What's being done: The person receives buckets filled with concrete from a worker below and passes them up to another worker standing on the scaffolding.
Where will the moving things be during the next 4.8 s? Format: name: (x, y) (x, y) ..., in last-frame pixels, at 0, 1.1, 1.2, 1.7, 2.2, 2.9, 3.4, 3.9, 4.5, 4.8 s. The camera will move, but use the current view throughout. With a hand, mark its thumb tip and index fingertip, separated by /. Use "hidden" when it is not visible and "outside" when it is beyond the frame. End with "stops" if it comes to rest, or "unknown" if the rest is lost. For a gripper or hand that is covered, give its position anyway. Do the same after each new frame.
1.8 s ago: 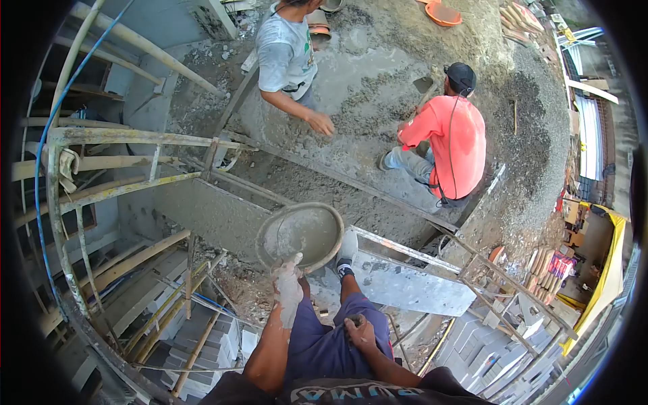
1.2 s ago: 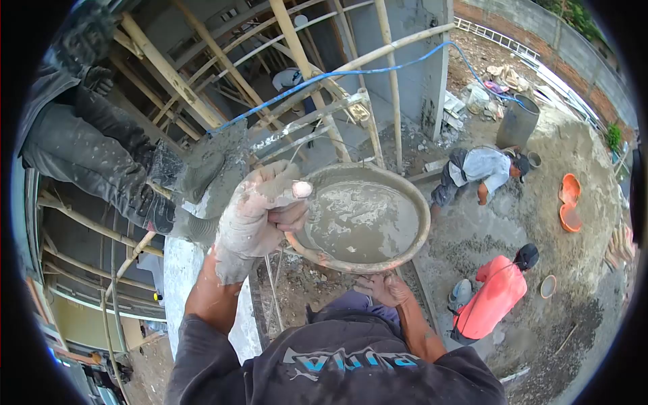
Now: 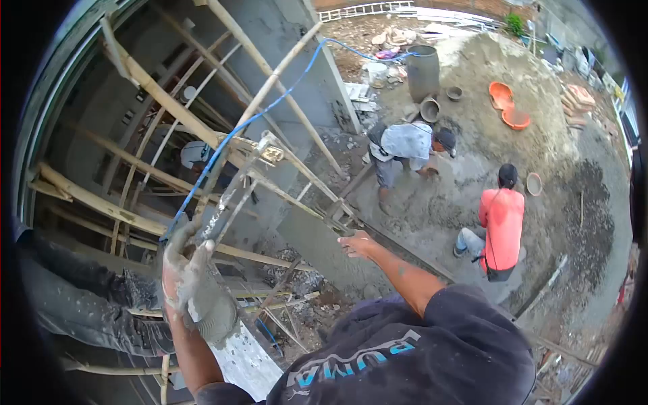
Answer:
cement-coated bucket: hidden (400, 183) (400, 183) (400, 183) (400, 183) (383, 222) (361, 218) (193, 279) hidden hidden
left hand: (207, 243)/(199, 227) (350, 259)/(350, 260) (354, 264)/(354, 266) (377, 248)/(375, 250) (406, 203)/(402, 202) (381, 239)/(380, 240) (355, 250)/(357, 251) (96, 218)/(94, 237) unknown
right hand: (341, 242)/(345, 242) (402, 274)/(403, 279) (396, 285)/(398, 290) (388, 302)/(391, 308) (392, 311)/(392, 315) (394, 311)/(393, 313) (394, 287)/(393, 288) (304, 280)/(279, 268) (216, 267)/(216, 257) (397, 259)/(402, 260)

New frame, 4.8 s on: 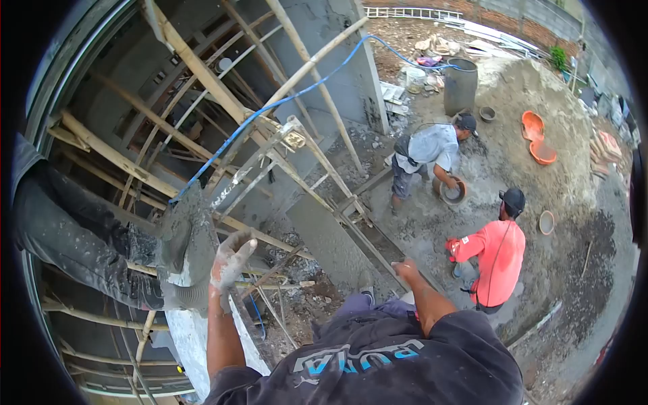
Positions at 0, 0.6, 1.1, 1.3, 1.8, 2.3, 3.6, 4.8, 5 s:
cement-coated bucket: (454, 190) (454, 190) (454, 190) (454, 190) (454, 190) (454, 190) (371, 215) (58, 114) hidden
left hand: (254, 246)/(249, 235) (310, 286)/(310, 289) (321, 291)/(320, 293) (311, 306)/(311, 312) (339, 288)/(338, 289) (363, 289)/(362, 291) (367, 246)/(368, 248) unknown
right hand: (393, 267)/(399, 269) (447, 326)/(445, 329) (444, 303)/(443, 307) (444, 324)/(442, 329) (436, 298)/(435, 303) (396, 315)/(396, 319) (387, 319)/(388, 322) (199, 243)/(196, 219) (297, 250)/(301, 239)

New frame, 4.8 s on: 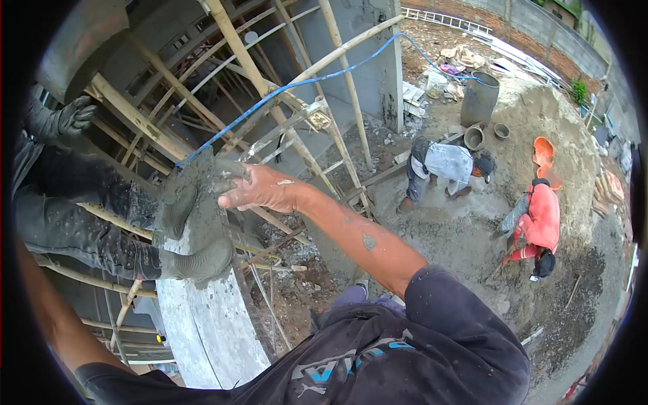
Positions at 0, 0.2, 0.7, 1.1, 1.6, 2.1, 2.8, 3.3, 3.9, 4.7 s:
cement-coated bucket: hidden (437, 187) (437, 187) (437, 187) (437, 187) (437, 187) (437, 187) (419, 199) (412, 213) (242, 263)
right hand: (232, 203)/(225, 177) (322, 228)/(323, 218) (452, 336)/(450, 344) (424, 305)/(423, 308) (390, 297)/(389, 302) (380, 310)/(380, 315) (381, 316)/(380, 320) (385, 316)/(384, 320) (385, 314)/(385, 317) (334, 276)/(316, 260)

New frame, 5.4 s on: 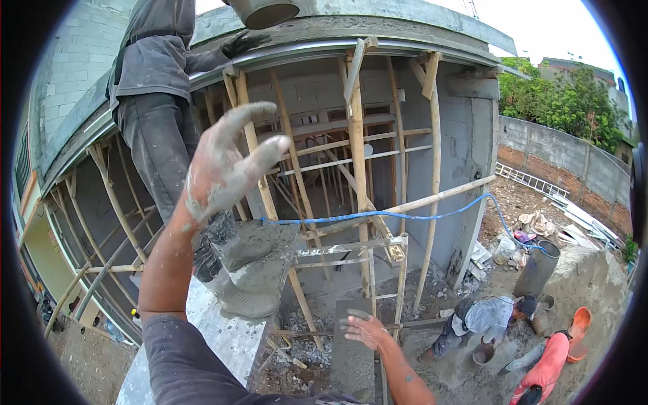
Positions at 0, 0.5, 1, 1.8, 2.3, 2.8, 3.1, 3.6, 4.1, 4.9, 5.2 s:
cement-coated bucket: (484, 352) (484, 352) (484, 352) (484, 352) (484, 352) (484, 352) (484, 352) (484, 352) (451, 347) (366, 315) (316, 249)

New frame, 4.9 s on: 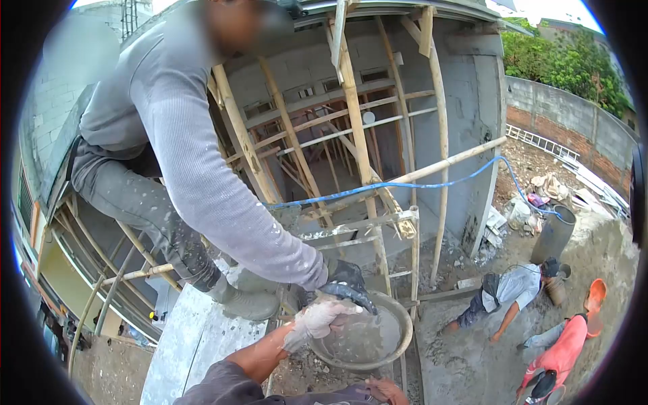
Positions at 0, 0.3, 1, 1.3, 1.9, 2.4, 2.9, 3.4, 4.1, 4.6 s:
cement-coated bucket: (361, 331) (299, 256) hidden hidden hidden hidden hidden hidden hidden hidden
cement-coated orange bucket: hidden hidden hidden hidden hidden (501, 333) (501, 333) (501, 333) (501, 333) (456, 334)
left hand: (357, 307)/(337, 310) (269, 149)/(249, 154) (322, 266)/(314, 236) (356, 321)/(349, 321) (381, 369)/(378, 371) (344, 376)/(342, 375) (388, 377)/(387, 379) (377, 382)/(374, 383) (446, 357)/(442, 355) (433, 347)/(431, 348)
right hand: (369, 385)/(366, 376) (344, 328)/(341, 304) (413, 361)/(413, 359) (428, 402)/(427, 403) outside outside outside outside outside outside

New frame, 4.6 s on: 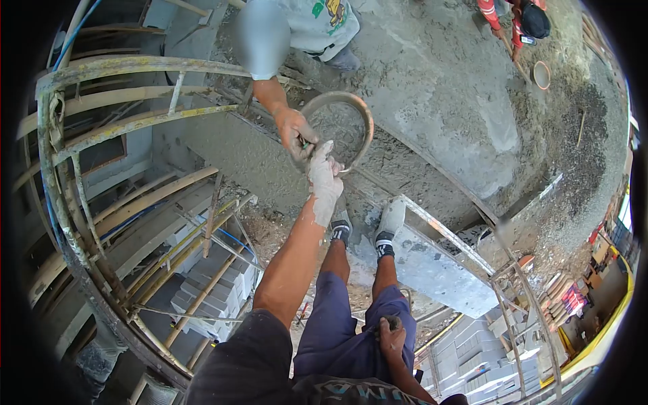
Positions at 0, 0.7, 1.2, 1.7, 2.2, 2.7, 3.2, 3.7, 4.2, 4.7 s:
right hand: (385, 320)/(385, 323) outside unknown

